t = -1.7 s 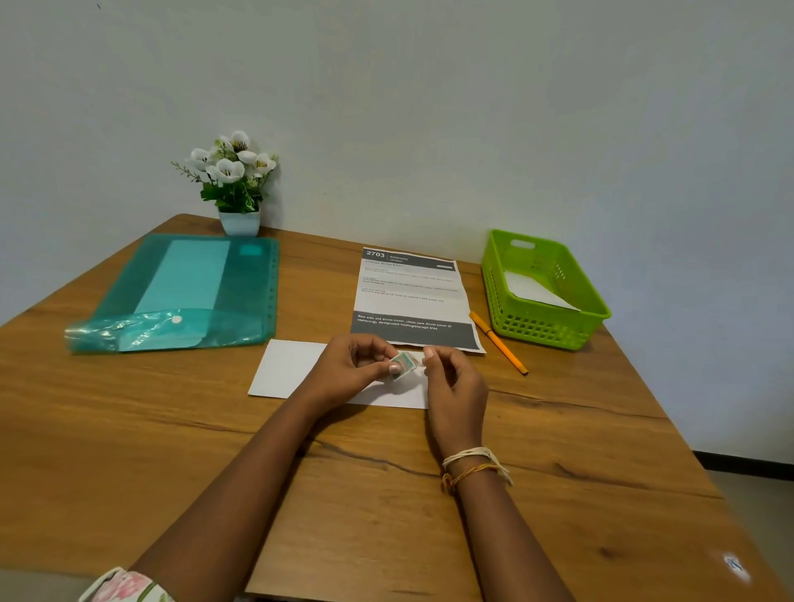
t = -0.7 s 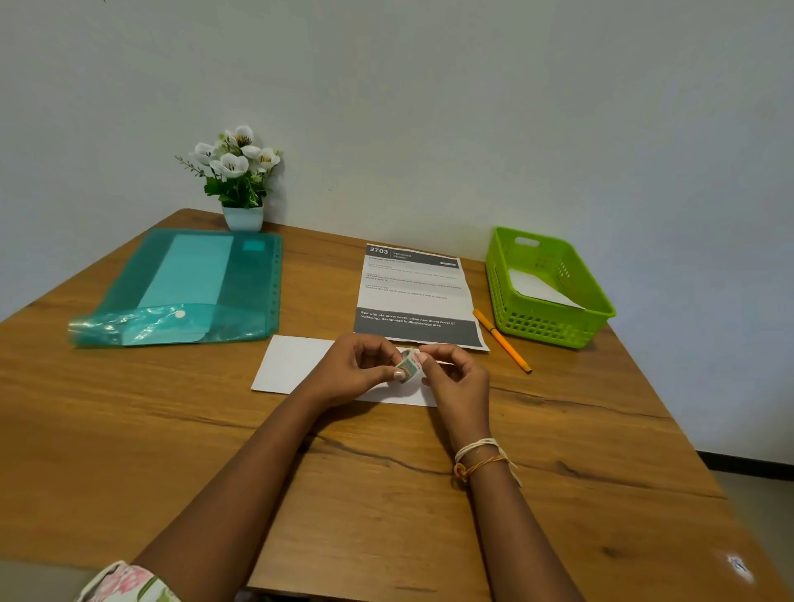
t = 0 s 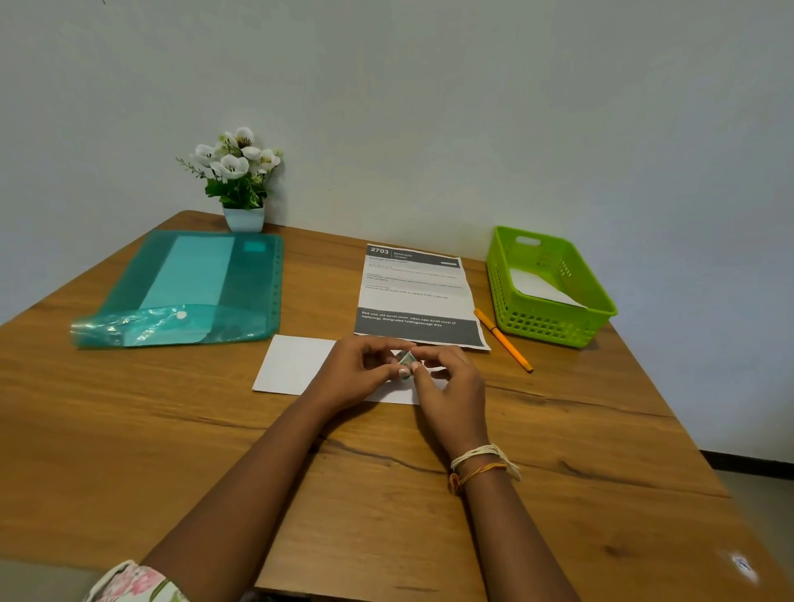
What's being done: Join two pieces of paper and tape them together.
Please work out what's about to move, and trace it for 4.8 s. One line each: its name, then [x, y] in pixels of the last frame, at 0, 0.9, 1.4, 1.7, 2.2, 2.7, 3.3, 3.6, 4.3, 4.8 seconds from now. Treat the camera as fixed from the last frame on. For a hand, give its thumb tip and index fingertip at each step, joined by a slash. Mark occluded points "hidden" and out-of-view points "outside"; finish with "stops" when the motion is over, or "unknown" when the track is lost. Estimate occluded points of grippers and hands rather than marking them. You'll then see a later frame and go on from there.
small roll of stamp tape: [404, 361] [406, 366] [399, 353] [359, 325] [344, 315] stops
small teal stamp sticker: hidden [415, 366] [424, 352] [420, 362] [435, 363] [440, 359] [431, 369] stops
long white envelope: [346, 370] [346, 370] [346, 370] [346, 370] [347, 374] [348, 408] stops
left hand: [404, 367]/[412, 340] [409, 377]/[421, 339] [394, 360]/[409, 326] [353, 324]/[371, 304] [401, 357]/[404, 348] [424, 376]/[416, 365] [415, 376]/[417, 367] [415, 376]/[436, 364] [406, 374]/[430, 365] [409, 378]/[418, 361]
right hand: [416, 362]/[411, 350] [426, 359]/[423, 357] [430, 351]/[437, 344] [432, 359]/[434, 346] [437, 359]/[440, 347] [442, 353]/[445, 360] [436, 366]/[441, 373] [431, 366]/[443, 374] [432, 368]/[427, 355] [436, 389]/[438, 367]

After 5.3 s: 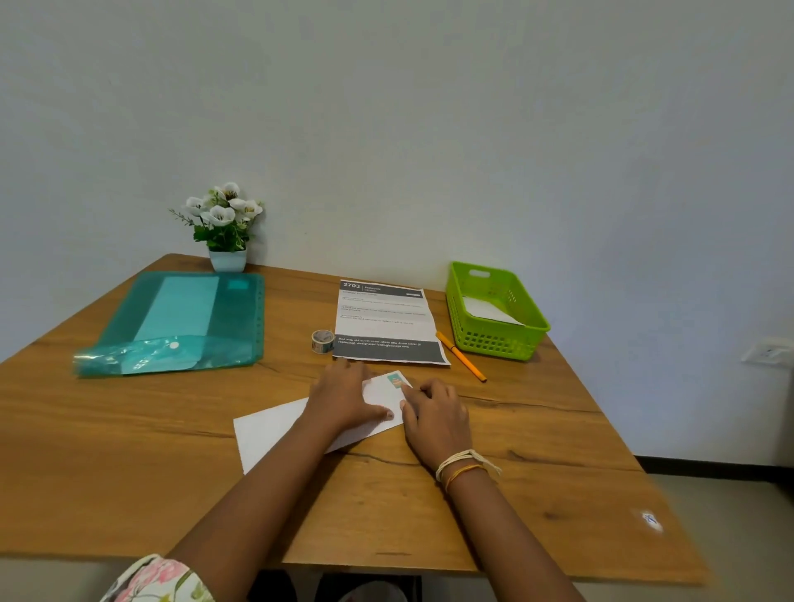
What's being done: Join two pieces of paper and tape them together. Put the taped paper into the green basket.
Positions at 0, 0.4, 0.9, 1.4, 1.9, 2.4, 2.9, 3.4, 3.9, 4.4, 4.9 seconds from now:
small roll of stamp tape: [324, 340] [324, 340] [324, 340] [324, 340] [324, 340] [324, 340] [324, 340] [324, 340] [324, 340] [321, 333] [315, 321]
small teal stamp sticker: [397, 380] [379, 373] [424, 352] [454, 307] [457, 249] [483, 256] [469, 290] hidden hidden hidden hidden
long white envelope: [329, 418] [349, 451] [383, 425] [424, 378] [476, 295] [499, 285] [490, 302] [487, 305] [493, 309] stops
printed paper sheet: [386, 320] [386, 320] [386, 320] [386, 320] [386, 320] [386, 320] [386, 320] [386, 320] [386, 320] [386, 320] [393, 342]
left hand: [393, 409]/[371, 372] [378, 411]/[348, 387] [375, 367]/[384, 358] [422, 382]/[409, 379] [484, 294]/[476, 305] [495, 314]/[493, 313] [490, 313]/[477, 307] [469, 312]/[467, 305] [356, 349]/[364, 341] [327, 354]/[331, 341] [327, 342]/[325, 328]
right hand: [406, 399]/[403, 382] [406, 391]/[399, 375] [424, 390]/[441, 372] [463, 338]/[483, 325] [495, 312]/[497, 313] [512, 303]/[514, 301] [513, 309]/[518, 311] [505, 308]/[513, 306] [388, 363]/[393, 344] [389, 357]/[388, 361] [373, 378]/[375, 381]

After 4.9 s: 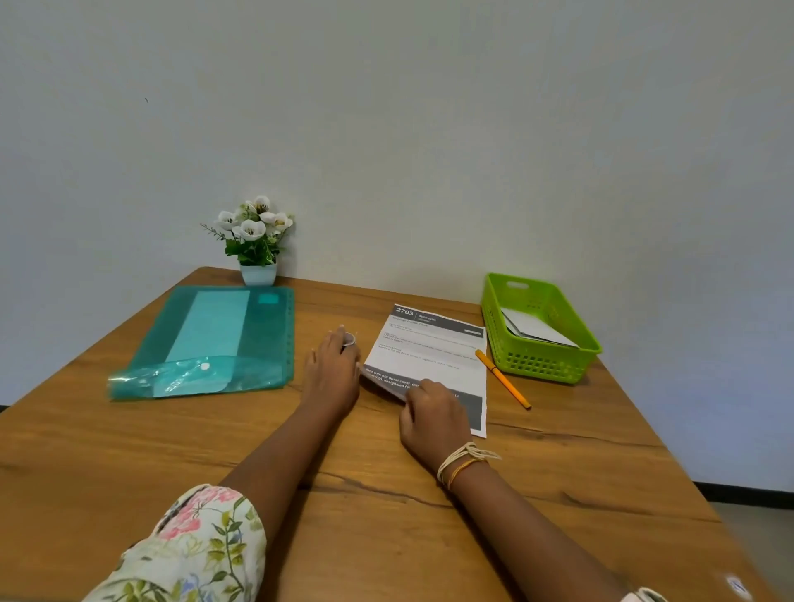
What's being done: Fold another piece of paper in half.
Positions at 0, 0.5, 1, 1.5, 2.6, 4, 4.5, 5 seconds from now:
printed paper sheet: [429, 365] [425, 368] [425, 368] [422, 372] [379, 404] [419, 418] [426, 424] [423, 424]
left hand: [359, 362]/[358, 347] [347, 345]/[364, 333] [347, 343]/[341, 335] [340, 337]/[326, 339] [305, 391]/[281, 377] [293, 370]/[306, 366] [342, 409]/[350, 393] [342, 393]/[335, 374]
right hand: [408, 404]/[410, 407] [392, 405]/[400, 406] [394, 403]/[399, 404] [382, 401]/[386, 408] [376, 417]/[395, 397] [354, 411]/[357, 400] [351, 425]/[361, 402] [348, 421]/[359, 407]

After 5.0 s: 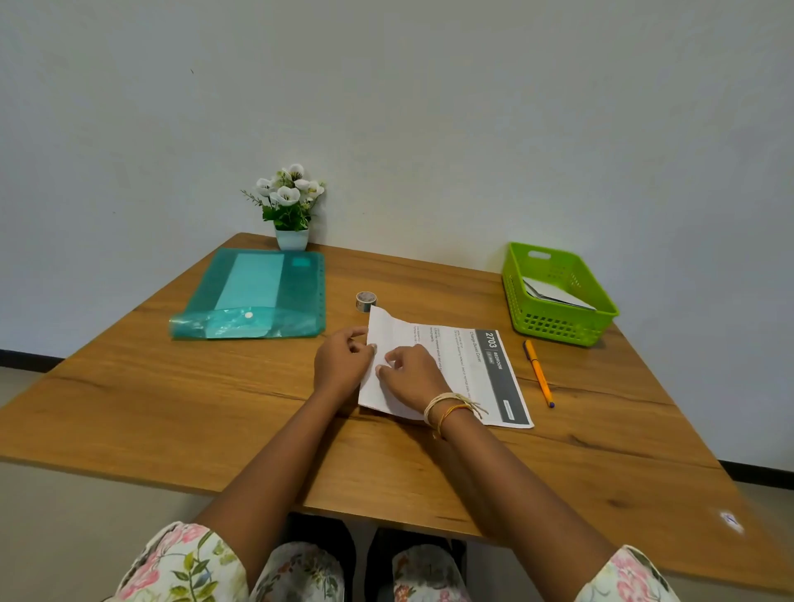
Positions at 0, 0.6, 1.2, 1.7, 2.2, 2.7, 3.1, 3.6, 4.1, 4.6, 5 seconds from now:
printed paper sheet: [444, 371] [447, 364] [445, 367] [438, 362] [433, 359] [424, 365] [429, 365] [425, 364] [429, 365] [462, 346] [466, 346]
left hand: [371, 340]/[365, 325] [390, 346]/[396, 330] [414, 379]/[414, 353] [400, 341]/[395, 329] [398, 337]/[409, 321] [413, 364]/[421, 343] [416, 365]/[416, 340] [391, 361]/[383, 332] [396, 363]/[385, 334] [383, 363]/[379, 339] [271, 346]/[258, 324]
right hand: [377, 364]/[387, 354] [424, 351]/[420, 348] [441, 366]/[454, 354] [424, 361]/[429, 355] [425, 358]/[417, 345] [457, 363]/[444, 351] [423, 364]/[422, 338] [460, 372]/[468, 346] [425, 375]/[431, 347] [432, 353]/[446, 325] [330, 347]/[333, 323]

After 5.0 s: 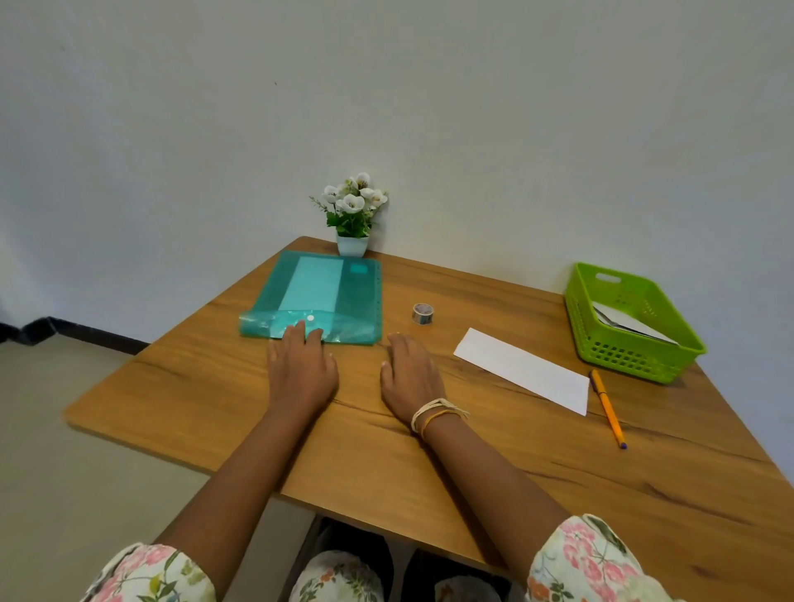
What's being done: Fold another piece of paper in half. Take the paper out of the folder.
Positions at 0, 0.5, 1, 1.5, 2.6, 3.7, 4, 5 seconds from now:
teal plastic folder: [319, 297] [330, 299] [337, 306] [340, 312] [341, 317] [344, 311] [339, 306] [300, 297]
white envelope with yellow flap strip: [311, 293] [311, 293] [311, 293] [311, 293] [332, 305] [414, 292] [413, 327] [389, 330]
left hand: [328, 352]/[317, 329] [332, 348]/[339, 342] [291, 338]/[293, 325] [300, 343]/[293, 331] [306, 334]/[306, 341] [326, 338]/[299, 313] [349, 355]/[350, 328] [319, 337]/[298, 324]
right hand: [386, 359]/[389, 335] [338, 328]/[346, 305] [367, 365]/[357, 358] [364, 356]/[370, 362] [328, 343]/[360, 320] [491, 312]/[498, 310] [455, 351]/[468, 348] [432, 369]/[446, 368]

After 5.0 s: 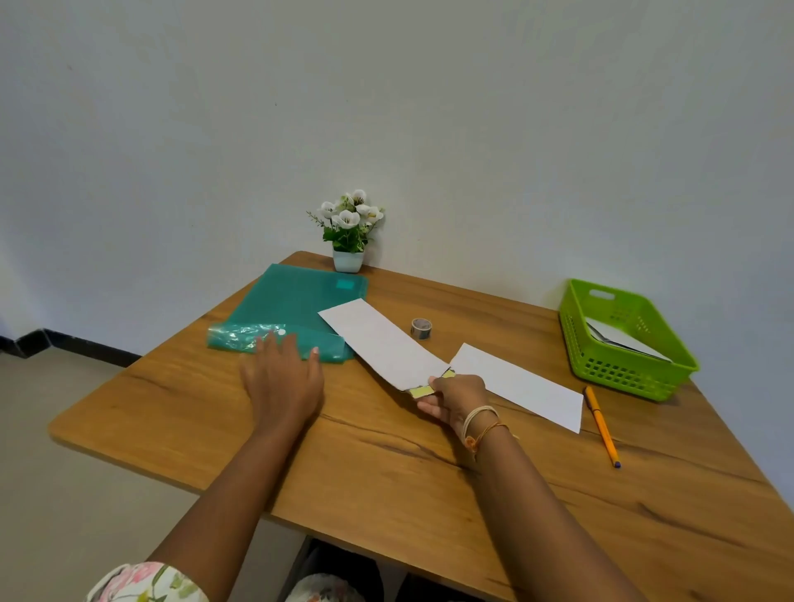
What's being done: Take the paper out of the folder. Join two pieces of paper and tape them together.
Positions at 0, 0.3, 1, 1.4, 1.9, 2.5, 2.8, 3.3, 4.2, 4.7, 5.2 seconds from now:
printed paper sheet: [516, 386] [516, 386] [507, 397] [494, 396] [506, 427] [490, 442] [471, 439] [474, 439] [456, 428] [436, 402] [426, 391]
white envelope with yellow flap strip: [382, 345] [393, 345] [393, 348] [391, 346] [388, 345] [388, 344] [385, 342] [383, 341] [392, 340] [401, 341] [398, 347]
left hand: [313, 351]/[292, 338] [400, 372]/[405, 352] [413, 395]/[408, 371] [426, 397]/[416, 376] [421, 390]/[417, 376] [418, 379]/[414, 368] [414, 375]/[410, 367] [413, 373]/[408, 366] [414, 374]/[411, 363] [418, 377]/[416, 368] [419, 376]/[416, 368]
right hand: [426, 386]/[440, 384] [422, 384]/[425, 390] [464, 385]/[498, 366] [477, 369]/[498, 372] [483, 397]/[500, 397] [469, 410]/[494, 402] [450, 410]/[475, 404] [456, 409]/[476, 407] [452, 417]/[472, 412] [435, 405]/[451, 396] [435, 387]/[444, 383]

